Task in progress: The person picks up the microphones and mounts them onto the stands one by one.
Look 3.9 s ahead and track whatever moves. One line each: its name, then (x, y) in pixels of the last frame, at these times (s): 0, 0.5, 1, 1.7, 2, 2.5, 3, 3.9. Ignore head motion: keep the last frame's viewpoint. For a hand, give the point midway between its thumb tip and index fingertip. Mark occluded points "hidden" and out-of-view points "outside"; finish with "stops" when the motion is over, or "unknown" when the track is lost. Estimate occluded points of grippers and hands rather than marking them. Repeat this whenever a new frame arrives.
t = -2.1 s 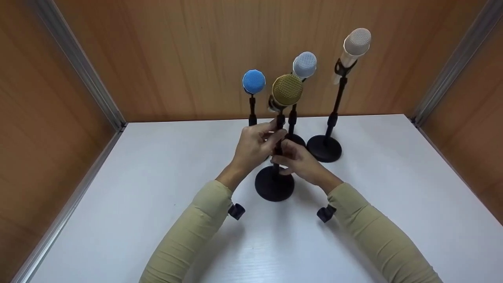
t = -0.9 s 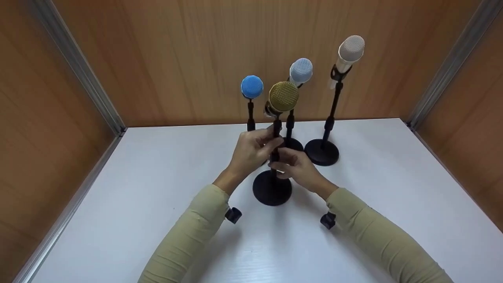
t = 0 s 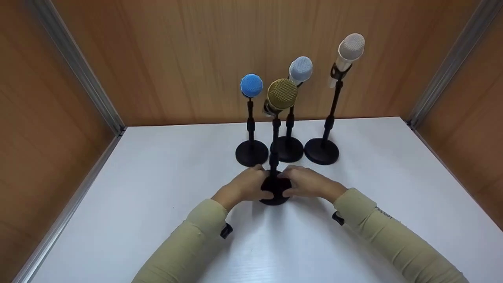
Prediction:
black microphone stand: (273, 161) (274, 161) (259, 164) (228, 154) (217, 144) (213, 135) stops
gold microphone: (280, 96) (280, 96) (261, 100) (216, 91) (201, 82) (196, 73) stops
left hand: (268, 187) (266, 190) (254, 193) (226, 182) (220, 171) (219, 158) (211, 158) (208, 144)
right hand: (277, 187) (277, 189) (264, 191) (234, 183) (224, 173) (223, 164) (223, 166) (286, 146)

